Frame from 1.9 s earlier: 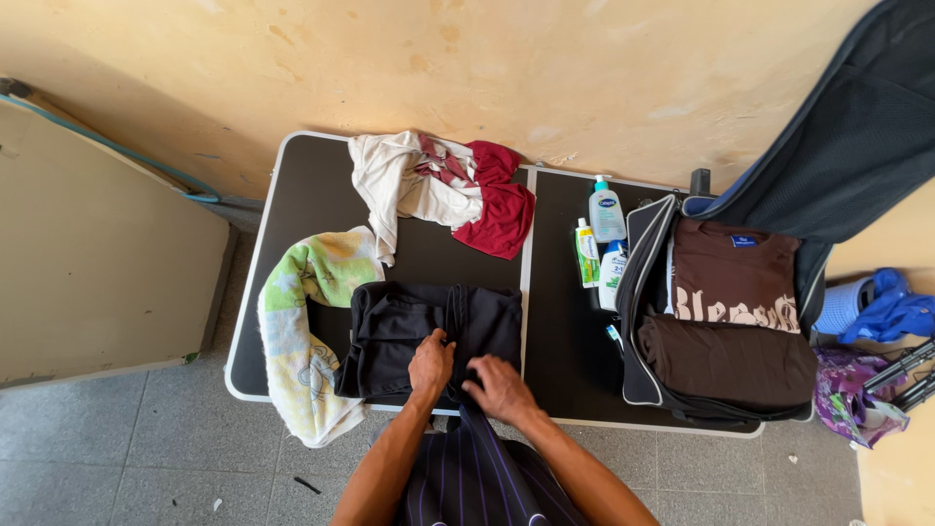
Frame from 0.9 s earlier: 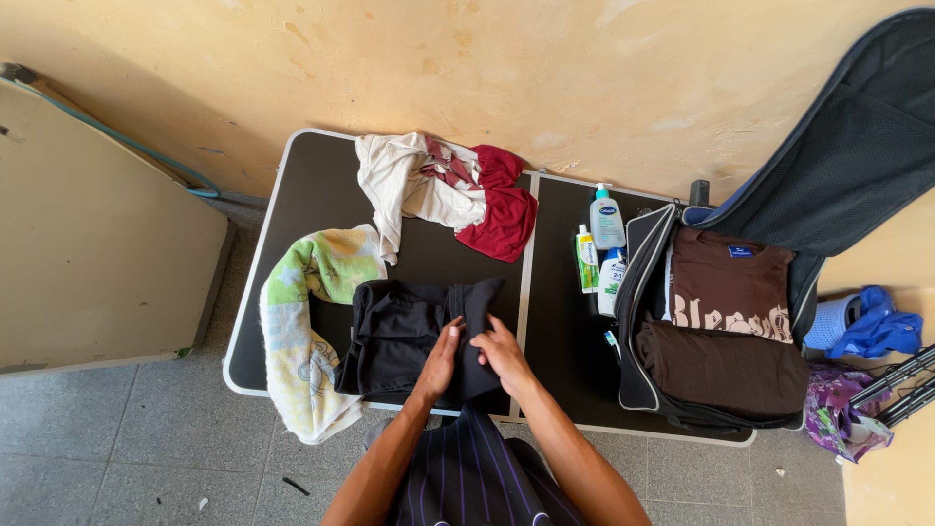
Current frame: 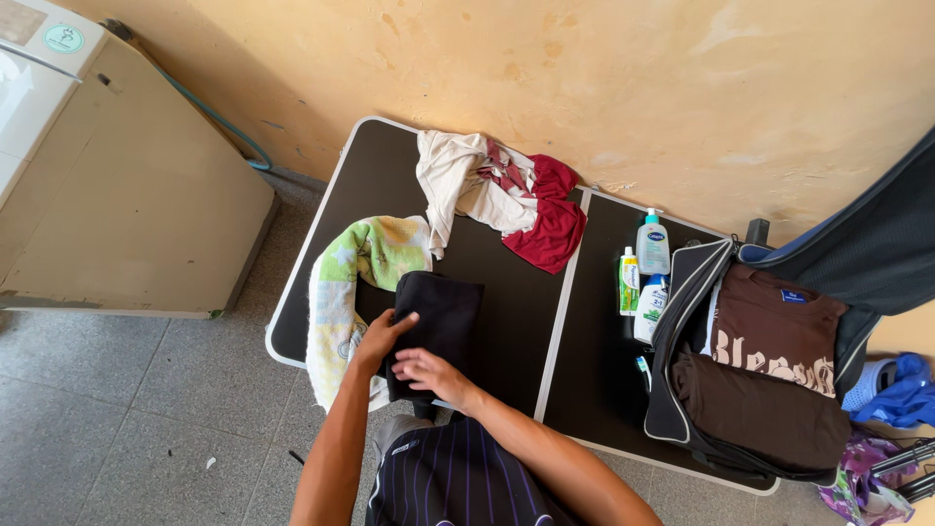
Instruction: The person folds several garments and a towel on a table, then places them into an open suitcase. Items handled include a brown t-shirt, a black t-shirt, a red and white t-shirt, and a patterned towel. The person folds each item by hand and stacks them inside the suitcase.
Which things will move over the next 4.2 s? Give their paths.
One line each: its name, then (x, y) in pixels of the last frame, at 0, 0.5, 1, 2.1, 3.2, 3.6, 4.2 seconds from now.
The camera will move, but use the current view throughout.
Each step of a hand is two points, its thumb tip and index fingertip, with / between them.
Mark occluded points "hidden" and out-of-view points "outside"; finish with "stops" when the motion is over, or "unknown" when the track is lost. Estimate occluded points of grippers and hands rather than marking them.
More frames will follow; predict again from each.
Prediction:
black t-shirt: (435, 327) (435, 323) (451, 325) (509, 351) (516, 334) (548, 302) (585, 304)
left hand: (410, 311)/(407, 311) (412, 303)/(386, 301) (447, 307)/(454, 318) (479, 323)/(465, 316) (493, 310)/(480, 304) (506, 274)/(493, 266) (545, 279)/(530, 286)
right hand: (404, 371)/(396, 357) (424, 403)/(416, 374) (441, 395)/(465, 338) (549, 355)/(557, 358) (568, 333)/(572, 327) (618, 298)/(609, 291) (662, 298)/(653, 288)

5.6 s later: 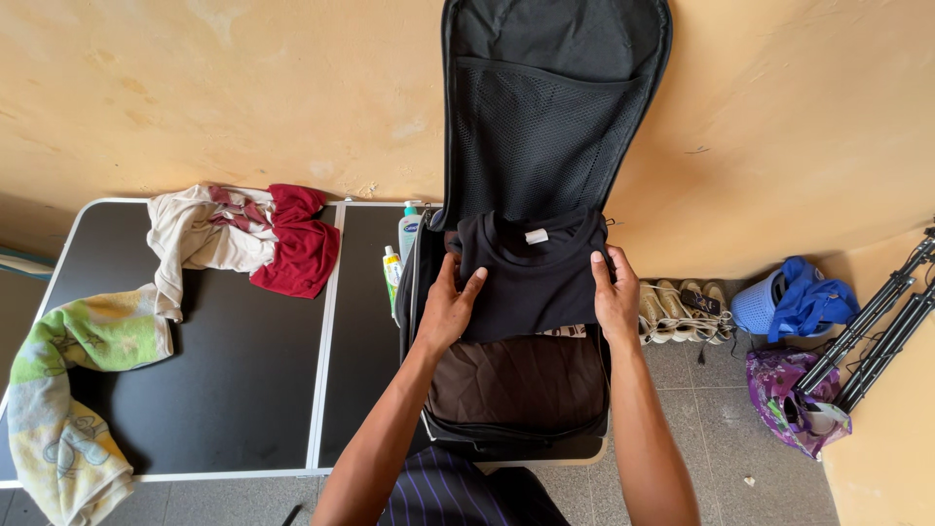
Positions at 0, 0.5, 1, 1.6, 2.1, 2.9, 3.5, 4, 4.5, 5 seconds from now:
left hand: (484, 266)/(471, 258) (477, 270)/(455, 261) (524, 272)/(490, 236) (522, 277)/(489, 242) (523, 272)/(511, 239) (522, 272)/(517, 240) (516, 269)/(507, 231) (478, 286)/(469, 250) (326, 294)/(315, 262) (177, 290)/(174, 262)
right hand: (596, 253)/(594, 247) (582, 263)/(597, 251) (534, 266)/(552, 230) (530, 267)/(552, 234) (529, 265)/(542, 234) (526, 263)/(531, 233) (529, 257)/(553, 224) (482, 281)/(506, 244) (339, 286)/(359, 242) (177, 282)/(199, 240)

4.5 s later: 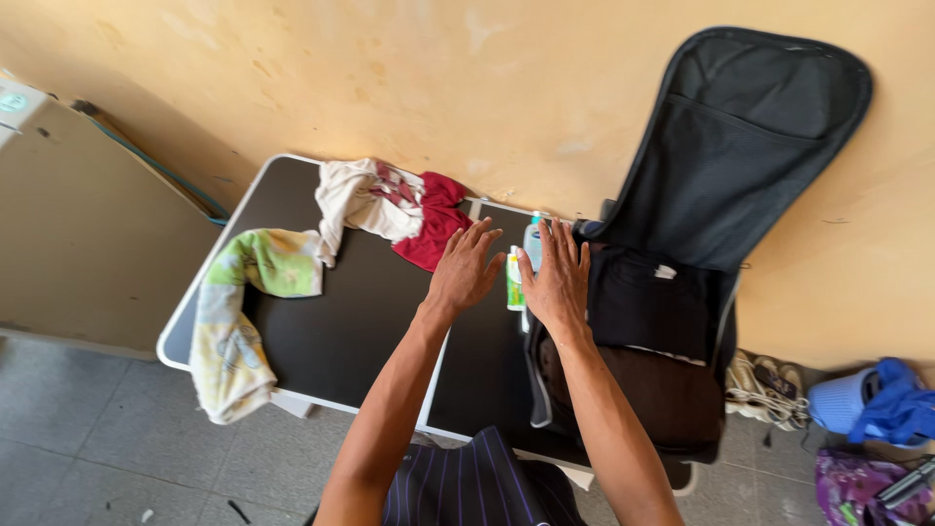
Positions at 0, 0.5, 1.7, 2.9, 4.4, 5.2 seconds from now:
red and white t-shirt: (389, 209) (389, 209) (402, 208) (404, 220) (405, 309) (400, 319)
left hand: (502, 257)/(496, 229) (380, 225)/(380, 203) (353, 256)/(356, 241) (330, 218)/(330, 220) (275, 301)/(282, 307) (271, 329)/(270, 333)
right hand: (519, 252)/(544, 219) (388, 218)/(413, 188) (412, 266)/(422, 245) (427, 279)/(432, 276) (513, 347)/(515, 356) (469, 376)/(497, 401)

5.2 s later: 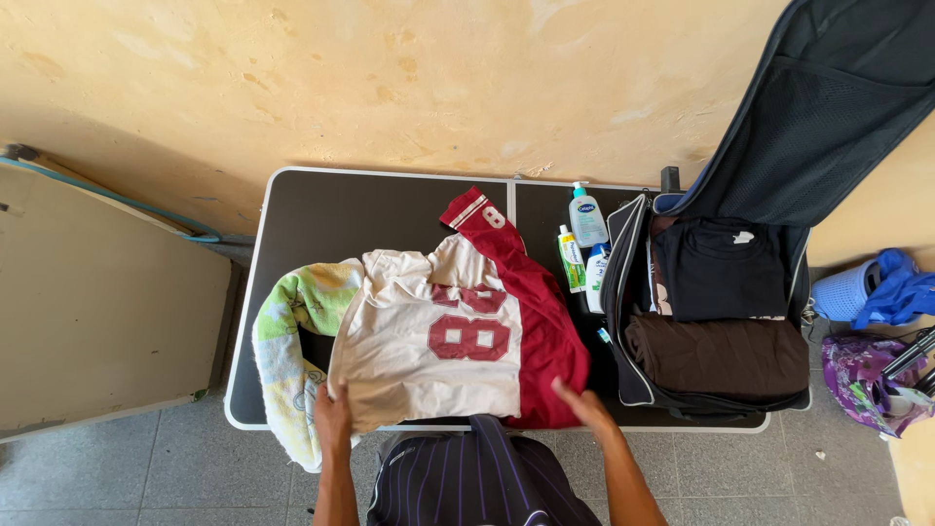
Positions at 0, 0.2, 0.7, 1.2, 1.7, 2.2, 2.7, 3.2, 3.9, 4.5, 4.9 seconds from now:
red and white t-shirt: (460, 330) (459, 334) (475, 301) (535, 400) (456, 301) (458, 304) (457, 302) (459, 304) (462, 319) (463, 313) (462, 290)
left hand: (342, 380)/(337, 382) (345, 386)/(336, 369) (298, 332)/(295, 327) (141, 339)/(198, 353) (317, 223)/(291, 206) (364, 347)/(323, 348) (355, 351)/(339, 360) (346, 365)/(341, 380) (357, 398)/(344, 409) (336, 374)/(347, 370) (348, 349)/(346, 350)
right hand: (557, 378)/(582, 393) (557, 387)/(565, 388) (676, 332)/(681, 295) (794, 352)/(774, 327) (574, 191)/(594, 172) (564, 348)/(596, 342) (569, 373)/(576, 377) (586, 386)/(580, 394) (567, 421)/(569, 433) (579, 380)/(572, 390) (578, 317)/(583, 309)

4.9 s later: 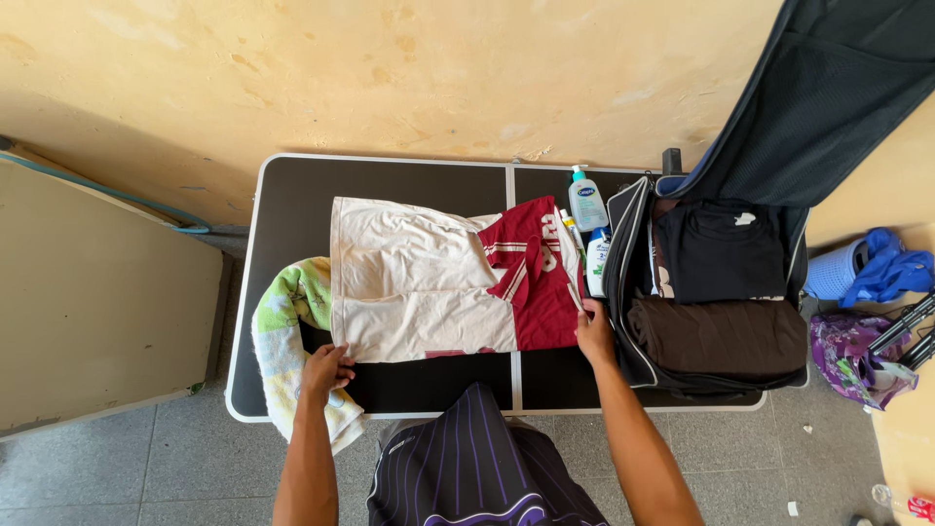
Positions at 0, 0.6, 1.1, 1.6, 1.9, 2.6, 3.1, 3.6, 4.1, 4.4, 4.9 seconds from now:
red and white t-shirt: (459, 282) (456, 290) (461, 312) (460, 311) (456, 315) (453, 313) (459, 314) (462, 321) (460, 321) (458, 316) (459, 312)
left hand: (345, 344)/(343, 345) (338, 359)/(339, 367) (351, 369)/(335, 370) (492, 332)/(491, 342) (501, 330)/(499, 339) (491, 343)/(483, 339) (346, 386)/(324, 377) (341, 395)/(324, 394) (344, 263)/(327, 257) (349, 254)/(329, 249) (344, 243)/(349, 242)
right hand: (576, 306)/(581, 297) (579, 332)/(588, 338) (572, 337)/(585, 337) (546, 308)/(541, 315) (550, 352)/(549, 361) (568, 336)/(578, 337) (585, 367)/(593, 366) (591, 374)/(602, 368) (549, 283)/(571, 275) (549, 279)/(564, 275) (581, 250)/(575, 247)

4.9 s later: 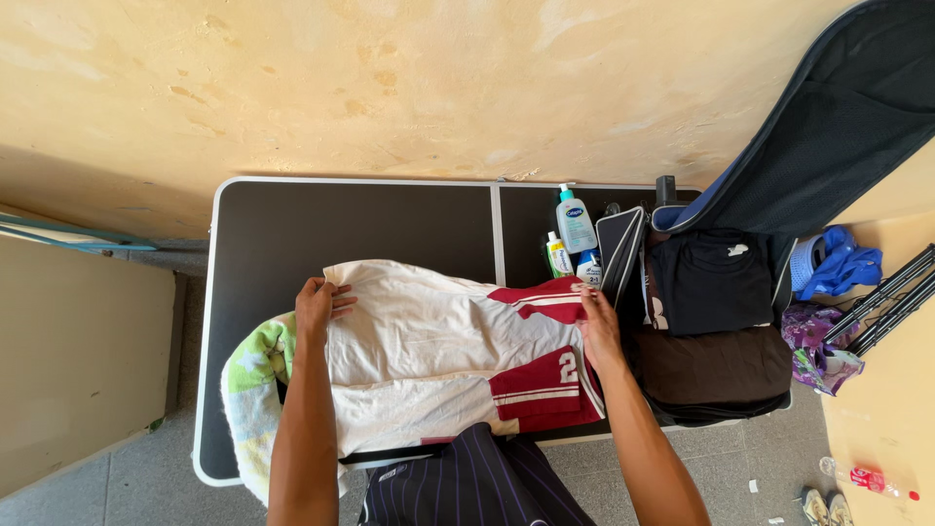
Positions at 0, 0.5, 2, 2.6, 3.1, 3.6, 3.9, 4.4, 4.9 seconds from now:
red and white t-shirt: (459, 358) (462, 387) (461, 387) (454, 390) (454, 392) (461, 391) stops
left hand: (329, 285)/(335, 282) (323, 352)/(327, 351) (348, 361)/(314, 334) (470, 424)/(510, 395) (507, 393)/(506, 388) (503, 366)/(493, 370) (511, 371)/(491, 367) (476, 363)/(467, 365) (335, 383)/(304, 398)
right hand: (587, 291)/(579, 284) (593, 407)/(583, 402) (575, 343)/(597, 337) (580, 399)/(565, 385) (573, 397)/(564, 387) (578, 368)/(580, 383) (565, 368)/(575, 372) (568, 357)/(571, 360) (453, 394)/(459, 368)

